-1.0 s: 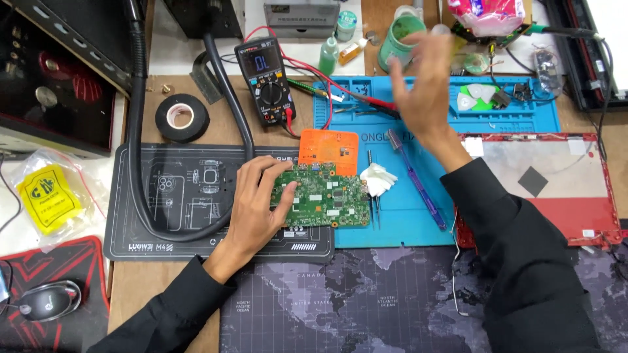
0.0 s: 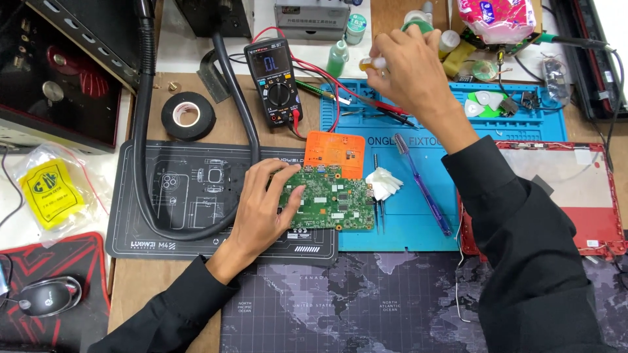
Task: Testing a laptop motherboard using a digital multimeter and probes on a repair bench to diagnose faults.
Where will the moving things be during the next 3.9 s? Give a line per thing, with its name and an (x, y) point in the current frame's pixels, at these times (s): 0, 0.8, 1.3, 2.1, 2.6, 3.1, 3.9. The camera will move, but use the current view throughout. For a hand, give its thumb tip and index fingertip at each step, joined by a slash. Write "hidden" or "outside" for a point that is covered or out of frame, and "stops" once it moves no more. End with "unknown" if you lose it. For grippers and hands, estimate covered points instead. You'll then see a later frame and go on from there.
small amber dropper bottle: (372, 64) (357, 63) stops
green jar of flux paste: (417, 24) (417, 24) (417, 24) (437, 36) (386, 158) (295, 185) (343, 210)
crumpled white tissue: (383, 183) (383, 183) (383, 183) (383, 183) (383, 183) (383, 183) (411, 151)
left hand: (301, 187)/(298, 168) (302, 188)/(300, 169) (381, 173)/(381, 153) (368, 161)/(370, 146) (370, 189)/(349, 125) (319, 192)/(295, 141) (344, 216)/(333, 166)
right hand: (371, 69)/(380, 57) (376, 71)/(406, 26) (403, 77)/(439, 41) (397, 63)/(431, 33) (360, 179)/(371, 122) (393, 188)/(381, 155) (416, 164)/(411, 147)

